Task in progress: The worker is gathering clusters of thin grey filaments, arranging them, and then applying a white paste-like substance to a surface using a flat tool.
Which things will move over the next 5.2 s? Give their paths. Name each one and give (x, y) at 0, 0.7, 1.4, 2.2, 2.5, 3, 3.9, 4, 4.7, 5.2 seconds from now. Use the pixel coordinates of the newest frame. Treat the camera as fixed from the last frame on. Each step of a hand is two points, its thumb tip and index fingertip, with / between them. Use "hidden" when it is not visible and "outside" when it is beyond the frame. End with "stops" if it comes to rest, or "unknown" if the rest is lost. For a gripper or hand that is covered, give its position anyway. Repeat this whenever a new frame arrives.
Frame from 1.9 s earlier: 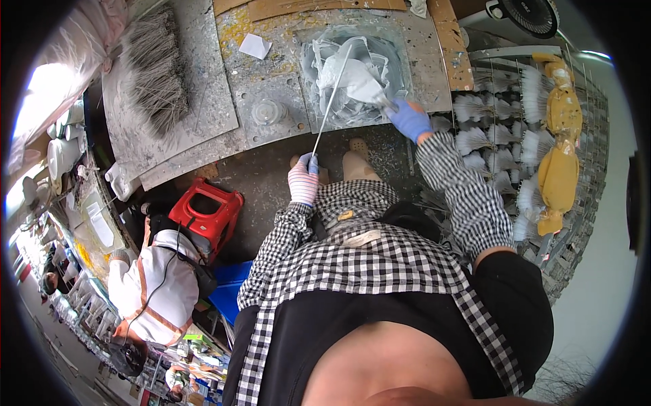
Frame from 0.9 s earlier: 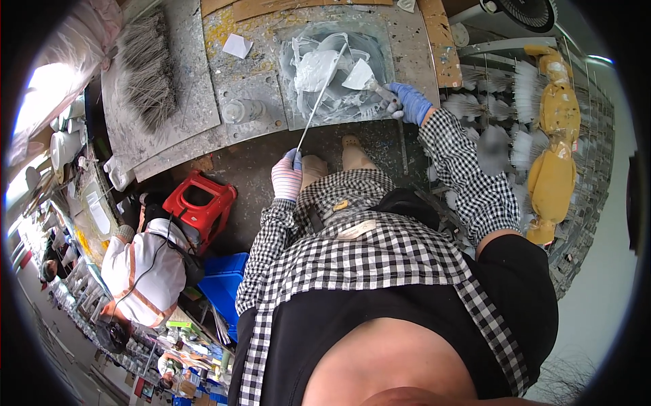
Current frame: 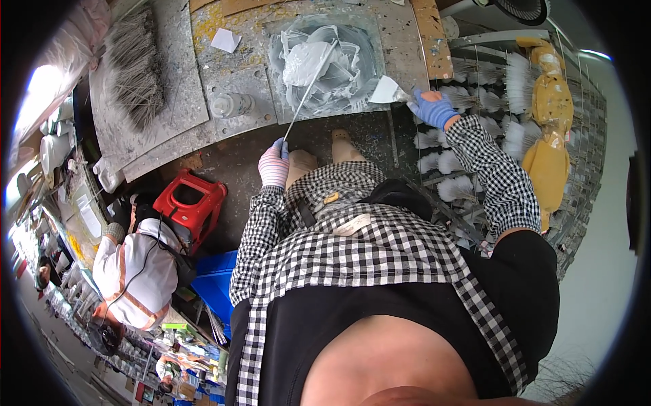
paste-coated putty knife: (398, 94) (356, 75) (386, 101) (344, 100) (354, 76) (385, 106) (368, 40) (367, 32) (307, 25) (293, 50)
long thin stirring stick: (310, 89) (323, 96) (310, 97) (315, 102) (324, 100) (306, 105) (308, 103) (309, 104) (306, 115) (304, 127)
left hand: (285, 143)/(283, 139) (296, 150)/(295, 145) (287, 149)/(284, 144) (289, 154)/(288, 148) (297, 153)/(295, 147) (284, 164)/(282, 157) (305, 172)/(301, 165) (310, 177)/(306, 170) (329, 190)/(325, 183) (333, 188)/(329, 181)
right hand: (411, 102)/(419, 97) (364, 86)/(372, 86) (400, 110)/(406, 104) (353, 109)/(361, 109) (366, 83)/(373, 84) (393, 118)/(402, 117) (386, 43)/(393, 37) (387, 34)/(393, 27) (315, 4)/outside (294, 33)/(294, 27)

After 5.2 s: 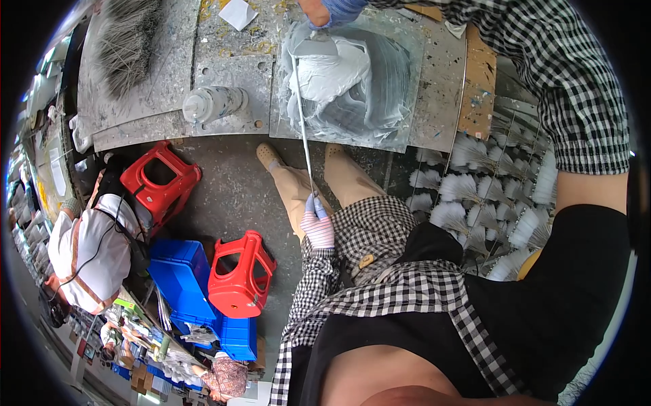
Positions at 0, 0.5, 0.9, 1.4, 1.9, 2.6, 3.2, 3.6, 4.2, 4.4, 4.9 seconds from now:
paste-coated putty knife: (318, 41) (392, 38) (347, 66) (365, 80) (357, 61) (339, 70) (339, 75) (377, 73) (359, 94) (374, 70) (405, 73)
long thin stirring stick: (303, 127) (317, 116) (311, 113) (336, 112) (338, 118) (351, 117) (360, 122) (363, 122) (363, 125) (364, 123) (343, 124)
left hand: (318, 200)/(316, 191) (317, 195)/(316, 188) (313, 192)/(310, 184) (325, 191)/(323, 183) (322, 184)/(321, 177) (334, 177)/(332, 166) (338, 182)/(336, 171) (340, 180)/(338, 170) (338, 181)/(336, 173) (336, 181)/(334, 172) (307, 190)/(304, 180)
right hand: (326, 23)/(329, 17) (414, 29)/(416, 22) (375, 59)/(376, 49) (388, 86)/(389, 76) (378, 70)/(387, 61) (358, 79)/(367, 74) (364, 80)/(367, 71) (401, 75)/(398, 68) (387, 91)/(377, 81) (399, 71)/(393, 64) (423, 82)/(426, 81)

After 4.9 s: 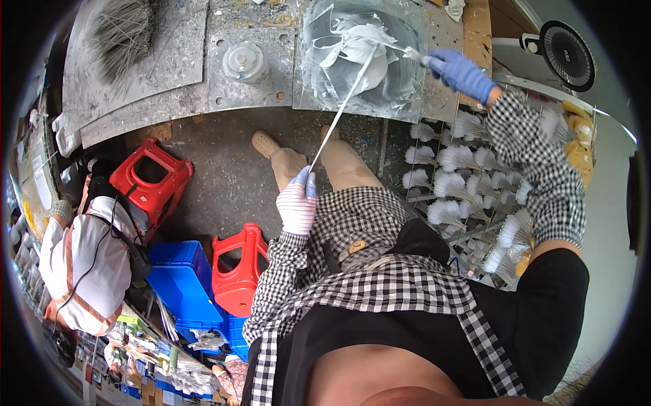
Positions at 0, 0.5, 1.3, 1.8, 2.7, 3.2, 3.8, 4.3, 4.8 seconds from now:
paste-coated putty knife: (405, 51) (382, 79) (413, 101) (370, 110) (402, 78) (417, 74) (423, 106) (399, 29) (305, 13)
long thin stirring stick: (344, 106) (337, 98) (326, 88) (338, 81) (355, 79) (347, 81) (346, 84) (319, 96) (301, 111)
left hand: (312, 176)/(307, 167) (297, 174)/(295, 163) (287, 159)/(285, 150) (292, 151)/(290, 142) (300, 139)/(299, 130) (299, 132)/(298, 126) (299, 152)/(298, 143) (305, 182)/(302, 172) (311, 196)/(308, 188)
right hand: (425, 60)/(426, 59) (401, 80)/(385, 96) (433, 117)/(440, 110) (386, 130)/(392, 127) (411, 96)/(417, 98) (428, 92)/(434, 93) (432, 123)/(438, 123) (422, 36)/(426, 30) outside

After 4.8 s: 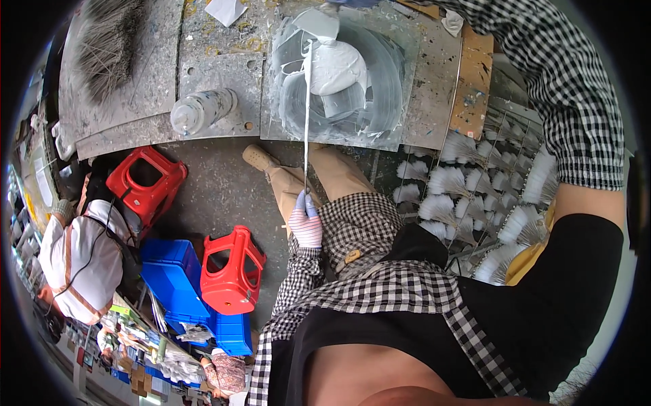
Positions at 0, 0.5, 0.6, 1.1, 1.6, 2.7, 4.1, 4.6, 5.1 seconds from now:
paste-coated putty knife: (323, 20) (312, 63) (322, 64) (378, 36) (398, 70) (371, 79) (361, 92) (366, 80) (398, 123)
long thin stirring stick: (307, 115) (314, 117) (317, 117) (310, 103) (304, 103) (298, 99) (315, 107) (337, 109) (324, 107)
left hand: (308, 199)/(306, 191) (305, 197)/(301, 190) (301, 197)/(298, 189) (301, 183)/(298, 175) (298, 180)/(295, 174) (292, 176)/(289, 169) (292, 187)/(289, 179) (306, 184)/(304, 176) (296, 182)/(294, 173)
right hand: outside (301, 43)/(305, 37) (319, 46)/(327, 41) (404, 35)/(409, 27) (417, 74)/(418, 66) (394, 91)/(393, 77) (378, 114)/(384, 102) (380, 94)/(390, 88) (410, 136)/(417, 128)

